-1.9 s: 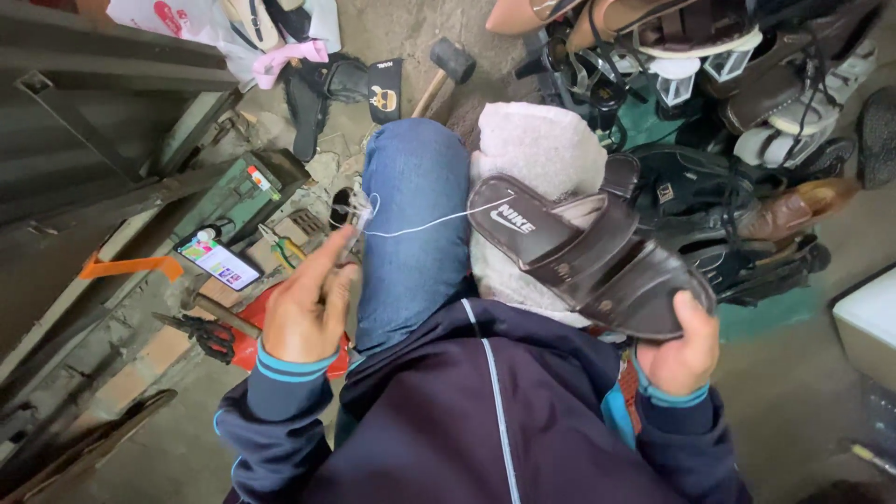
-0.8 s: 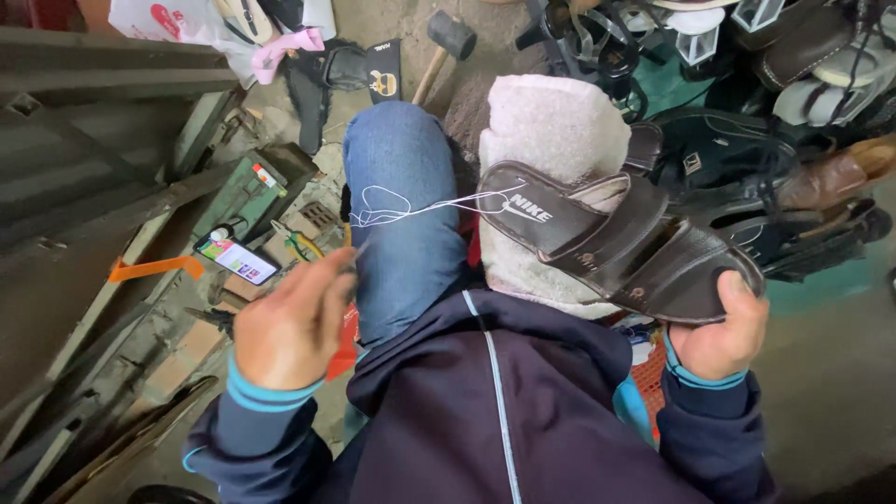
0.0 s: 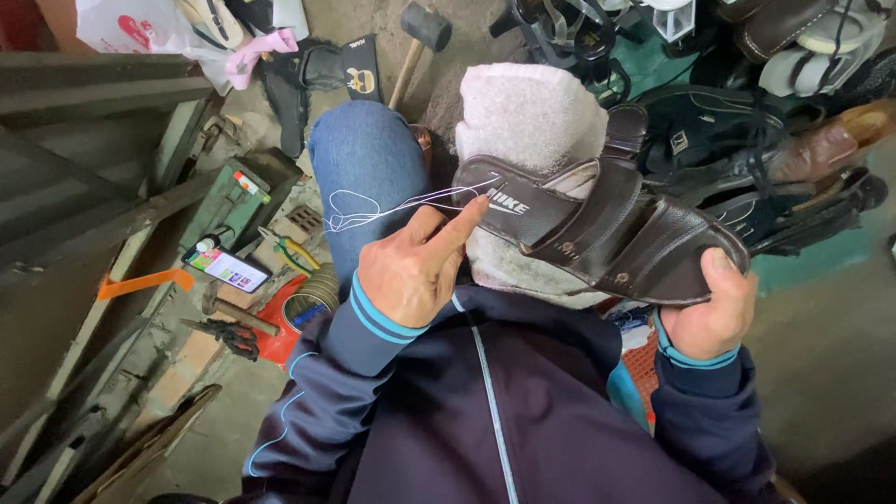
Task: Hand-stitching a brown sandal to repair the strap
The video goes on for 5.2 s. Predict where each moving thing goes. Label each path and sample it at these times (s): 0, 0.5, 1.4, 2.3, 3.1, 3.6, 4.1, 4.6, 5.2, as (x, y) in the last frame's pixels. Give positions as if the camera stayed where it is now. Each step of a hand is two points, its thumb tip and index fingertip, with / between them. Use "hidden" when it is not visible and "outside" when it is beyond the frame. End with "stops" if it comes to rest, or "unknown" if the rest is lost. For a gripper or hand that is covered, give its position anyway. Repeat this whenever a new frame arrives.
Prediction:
brown Nike sandal: (596, 232) (597, 235) (532, 312) (484, 308) (451, 300) (443, 297) (445, 293) (446, 284) (456, 276)
white thread: (378, 213) (378, 213) (378, 213) (502, 216) hidden hidden hidden (495, 167) (465, 173)
stitching awl: (489, 195) (490, 196) hidden (457, 212) (446, 199) (451, 192) (456, 185) (458, 183) (443, 190)
left hand: (455, 240)/(479, 198) (455, 243)/(482, 197) (415, 236)/(464, 212) (439, 222)/(446, 210) (440, 212)/(438, 203) (435, 206)/(431, 199) (436, 200)/(435, 193) (434, 196)/(434, 189) (441, 194)/(432, 187)
right hand: (716, 265)/(698, 224) (715, 271)/(693, 227) (470, 358)/(488, 305) (549, 305)/(556, 243) (498, 215)/(498, 187) (491, 208)/(482, 187) (497, 187)/(482, 163) (496, 194)/(479, 160) (505, 205)/(474, 164)

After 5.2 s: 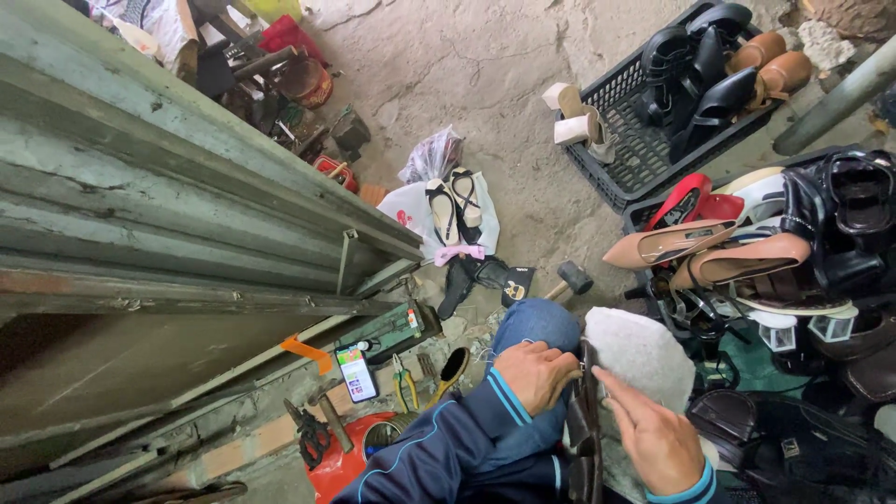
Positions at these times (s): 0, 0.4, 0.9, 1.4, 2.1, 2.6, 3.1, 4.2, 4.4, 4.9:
brown Nike sandal: (587, 426) (583, 417) (586, 431) (586, 431) (630, 449) (633, 444) (634, 446) (644, 469) (642, 464) (651, 469)
white thread: (585, 373) (570, 367) (551, 360) (547, 364) (533, 369) (575, 368) (516, 360) (527, 369) (521, 370) (514, 369)
stitching awl: (578, 372) (569, 372) (520, 384) (535, 387) (580, 409) (555, 369) (582, 387) (572, 408) (565, 421) (587, 400)
left hand: (574, 375)/(568, 368) (574, 388)/(544, 377) (529, 393)/(491, 395) (548, 388)/(551, 385) (581, 422)/(571, 422) (567, 362)/(550, 368) (565, 389)/(582, 358) (584, 418)/(590, 410) (586, 436)/(596, 431) (566, 420)/(573, 418)
right hand: (615, 409)/(602, 367) (607, 407)/(591, 372) (639, 431)/(640, 417) outside/(580, 477) outside/(670, 456) outside/(677, 486) outside/(677, 485) outside outside outside

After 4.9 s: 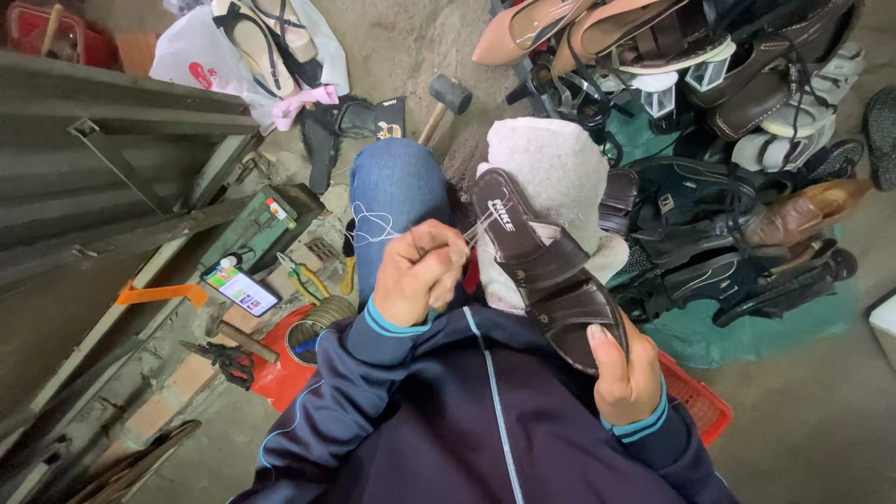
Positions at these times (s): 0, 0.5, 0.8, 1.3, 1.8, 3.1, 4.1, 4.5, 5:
brown Nike sandal: (552, 273) (526, 275) (500, 282) (505, 274) (508, 272) (602, 266) (607, 263) (570, 288) (507, 318)
white thread: (381, 227) (375, 250) (416, 248) (508, 233) (499, 217) (447, 205) stops
stitching awl: (473, 232) (236, 316) (304, 295) (470, 243) (472, 228) (515, 218) (516, 216) (506, 218) (493, 229)
left hand: (456, 262)/(463, 257) (230, 329)/(223, 334) (228, 360)/(217, 361) (459, 241)/(449, 195) (452, 231)/(469, 205) (483, 255)/(504, 221) (481, 250)/(507, 219) (460, 250)/(499, 222) (461, 255)/(499, 233)
right hand: (598, 335)/(581, 303) (544, 351)/(549, 298) (582, 346)/(568, 296) (734, 281)/(696, 288) (571, 279)/(588, 306) (693, 296)/(683, 262) (657, 309)/(675, 264) (547, 316)/(589, 254) (497, 341)/(526, 285)

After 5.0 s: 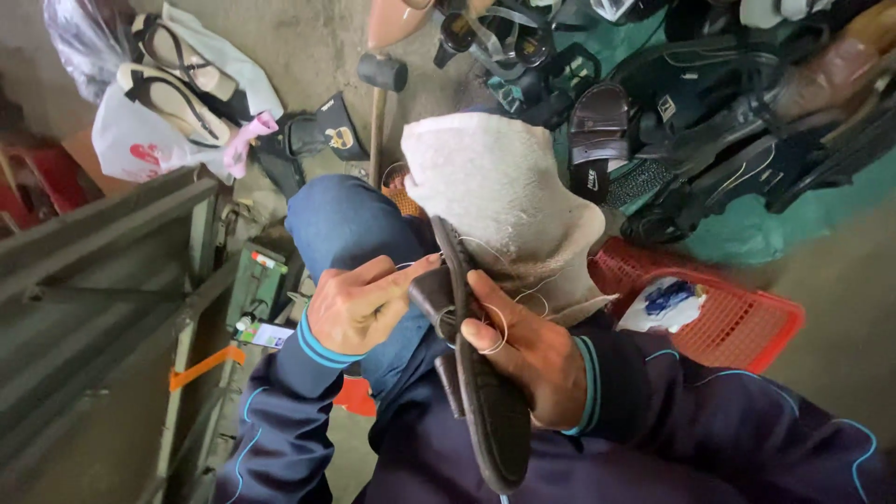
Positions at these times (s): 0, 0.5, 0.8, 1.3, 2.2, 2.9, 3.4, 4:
brown Nike sandal: (468, 350) (447, 359) (439, 353) (437, 336) (452, 322) (461, 310) (490, 282) (510, 245)
white thread: (504, 301) (504, 301) (457, 283) (391, 320) (387, 271) (259, 314) (287, 345) (245, 351)
stitching awl: (424, 258) (417, 272) (413, 268) (406, 262) (388, 278) (367, 294) (399, 280) (361, 270)
left hand: (406, 292)/(431, 259) (400, 290)/(411, 262) (405, 289)/(411, 267) (401, 270)/(405, 261) (418, 287)/(379, 292) (376, 285)/(382, 283) (414, 288)/(413, 281) (358, 253)/(349, 263)
right hand: (468, 374)/(460, 326) (464, 381)/(444, 342) (562, 247)/(573, 244) (469, 302)/(452, 311) (469, 256)/(441, 220) (521, 497)/(497, 387) (523, 356)/(498, 282) (560, 295)/(537, 278)

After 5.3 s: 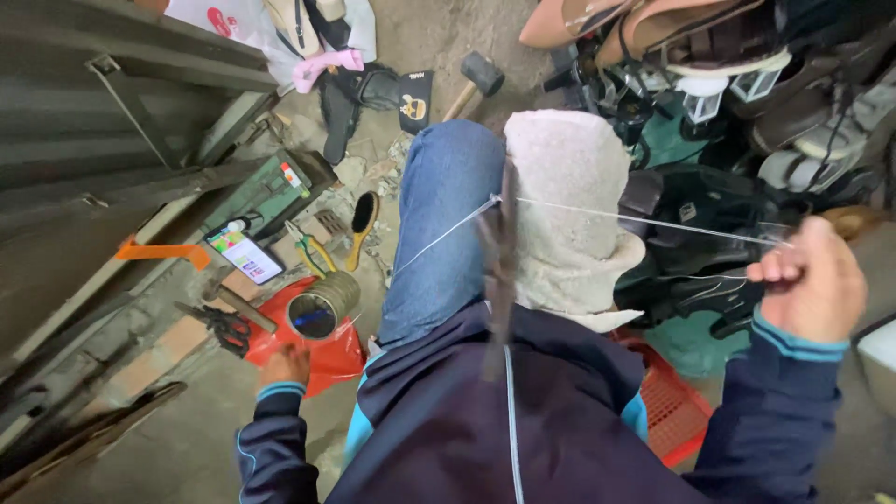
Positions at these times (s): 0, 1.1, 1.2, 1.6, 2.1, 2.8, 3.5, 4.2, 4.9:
brown Nike sandal: (500, 266) (492, 256) (500, 258) (547, 233) (550, 228) (562, 246) (617, 254) (608, 264) (606, 270)
white thread: (539, 204) (520, 239) (435, 205) stops
stitching awl: hidden hidden hidden (506, 205) (498, 206) (505, 224) (537, 214) (557, 224) (557, 228)
left hand: (304, 346)/(294, 344) (464, 235)/(459, 170) (469, 232)/(458, 160) (493, 217)/(499, 188) (501, 218)/(505, 200) (512, 231)/(513, 207) (504, 251)/(525, 218) (524, 259)/(549, 237) (518, 258)/(549, 242)
right hand: (813, 230)/(798, 242) (530, 303)/(524, 294) (515, 293)/(506, 256) (549, 331)/(592, 215) (566, 307)/(577, 280) (589, 342)/(603, 350) (640, 287)/(666, 263) (640, 298)/(670, 270) (639, 303)/(659, 278)

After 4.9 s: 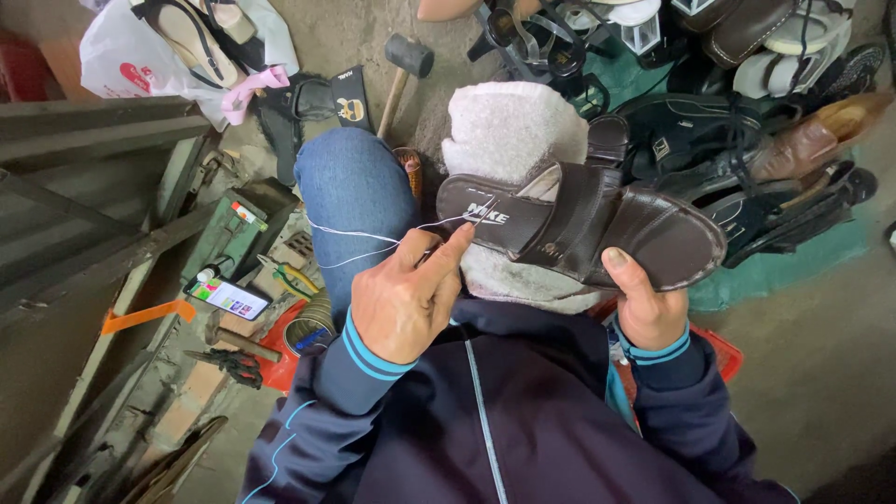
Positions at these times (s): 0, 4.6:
brown Nike sandal: (581, 230) (434, 234)
left hand: (450, 260)/(476, 234) (383, 230)/(407, 182)
right hand: (609, 261)/(621, 230) (498, 378)/(497, 299)

